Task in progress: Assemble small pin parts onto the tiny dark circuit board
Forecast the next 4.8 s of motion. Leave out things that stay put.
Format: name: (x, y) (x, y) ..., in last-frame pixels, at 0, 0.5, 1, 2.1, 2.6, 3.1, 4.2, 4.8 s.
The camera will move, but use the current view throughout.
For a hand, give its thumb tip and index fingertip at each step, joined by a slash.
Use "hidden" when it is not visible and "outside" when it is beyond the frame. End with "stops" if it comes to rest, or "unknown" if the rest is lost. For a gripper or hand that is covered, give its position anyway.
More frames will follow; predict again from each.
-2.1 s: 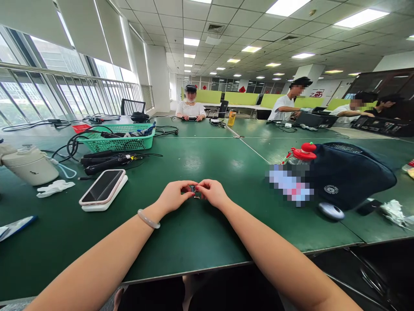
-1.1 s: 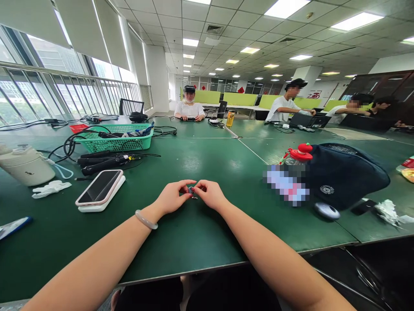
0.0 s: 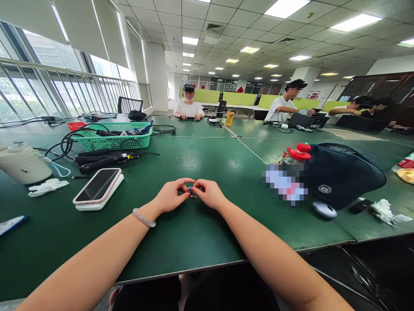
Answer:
left hand: (190, 194)/(195, 183) (191, 197)/(195, 181) (191, 199)/(199, 184) (188, 191)/(191, 189) (186, 193)/(191, 188) (187, 195)/(189, 189) (188, 193)/(192, 189) (192, 196)/(193, 192)
right hand: (192, 189)/(193, 193) (189, 193)/(192, 196) (190, 195)/(191, 199) (196, 197)/(196, 198) (194, 197)/(194, 200) (194, 210)/(195, 211) (193, 199)/(193, 199) (191, 190)/(192, 193)

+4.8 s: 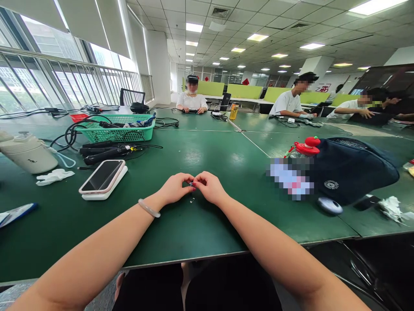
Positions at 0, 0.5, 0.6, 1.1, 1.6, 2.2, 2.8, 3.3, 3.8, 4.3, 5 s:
tiny dark circuit board: (192, 184) (190, 183) (190, 182) (184, 178) (185, 179) (189, 182) (190, 181) (190, 180) (190, 182) stops
left hand: (195, 188)/(196, 184) (194, 188)/(196, 182) (194, 188)/(196, 182) (187, 182)/(187, 177) (188, 182)/(189, 178) (194, 187)/(194, 182) (194, 186)/(194, 181) (194, 186)/(193, 181) (192, 186)/(193, 181) stops
right hand: (193, 182)/(194, 185) (192, 182)/(194, 185) (192, 182)/(194, 184) (188, 191)/(188, 188) (192, 187)/(192, 188) (193, 183)/(196, 183) (194, 182)/(196, 183) (194, 183)/(195, 183) (193, 182)/(193, 185) (200, 181)/(194, 176) (194, 184)/(189, 184)

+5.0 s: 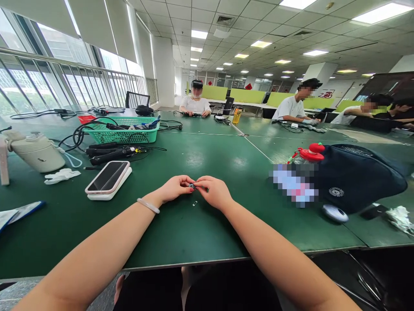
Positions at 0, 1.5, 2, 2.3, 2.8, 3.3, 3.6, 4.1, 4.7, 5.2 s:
tiny dark circuit board: (191, 186) (194, 183) (193, 181) (193, 182) (190, 177) (193, 182) stops
small pin part: (193, 205) (193, 205) (193, 205) (193, 205) (194, 205) (197, 193) (198, 194) hidden hidden hidden
left hand: (195, 192)/(195, 186) (198, 186)/(197, 181) (196, 184)/(196, 179) (195, 184)/(197, 180) (193, 178)/(192, 175) (196, 187)/(197, 180) (196, 188)/(197, 181) (198, 191)/(199, 185) (198, 189)/(198, 184) (199, 185)/(200, 181)
right hand: (197, 187)/(193, 187) (198, 183)/(195, 182) (198, 184)/(193, 182) (199, 183)/(195, 183) (196, 206)/(194, 203) (199, 191)/(198, 193) (201, 193)/(200, 195) (203, 182)/(201, 185) (200, 182)/(198, 184) (197, 186)/(198, 186)

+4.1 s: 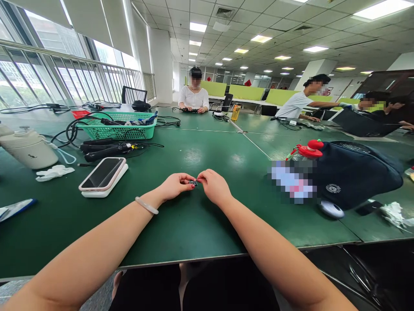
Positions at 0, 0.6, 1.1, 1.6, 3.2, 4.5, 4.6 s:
tiny dark circuit board: (193, 182) (193, 182) (192, 180) (181, 179) hidden (194, 182) (194, 183)
left hand: (196, 188)/(196, 182) (195, 186)/(196, 181) (196, 182)/(198, 177) (182, 180)/(187, 176) unknown
right hand: (201, 179)/(199, 182) (197, 179)/(195, 181) (194, 183)/(196, 183) (193, 185)/(194, 182) (200, 183)/(199, 186) (196, 185)/(195, 185) (197, 185)/(196, 186)

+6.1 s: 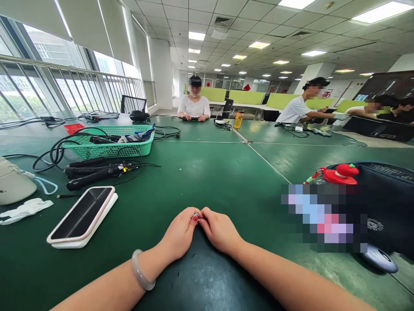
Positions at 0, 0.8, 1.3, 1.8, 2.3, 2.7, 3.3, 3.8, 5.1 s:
tiny dark circuit board: (195, 215) (188, 209) (190, 209) (193, 207) (199, 210) (201, 211) (202, 211) (202, 213) (196, 212)
small pin part: hidden (216, 202) (217, 201) (208, 205) (202, 209) hidden hidden hidden hidden
left hand: (198, 214)/(202, 221) (190, 210)/(194, 203) (192, 213)/(194, 203) (197, 212)/(196, 201) (201, 215)/(202, 203) (203, 217)/(206, 205) (202, 215)/(206, 203) (203, 217)/(208, 206) (198, 216)/(200, 210)
right hand: (200, 218)/(202, 222) (217, 200)/(218, 201) (219, 201)/(220, 199) (209, 204)/(211, 202) (203, 210)/(203, 208) (204, 211)/(204, 209) (206, 212)/(206, 212) (206, 212)/(207, 213) (208, 218)/(209, 221)

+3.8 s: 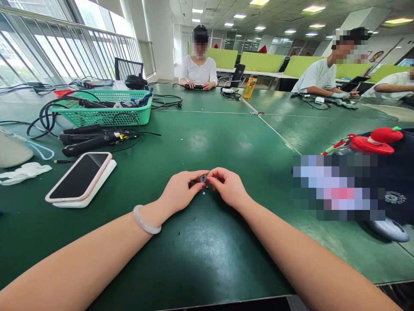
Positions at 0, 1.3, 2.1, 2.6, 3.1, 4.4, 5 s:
tiny dark circuit board: (203, 180) (197, 179) (201, 179) (200, 180) (201, 181) (195, 173) (197, 176)
small pin part: hidden hidden hidden hidden hidden (199, 188) (205, 179)
left hand: (204, 184)/(210, 174) (198, 183)/(201, 177) (200, 181)/(205, 174) (202, 184)/(205, 176) (205, 188)/(206, 181) (199, 176)/(197, 170) (201, 181)/(199, 174)

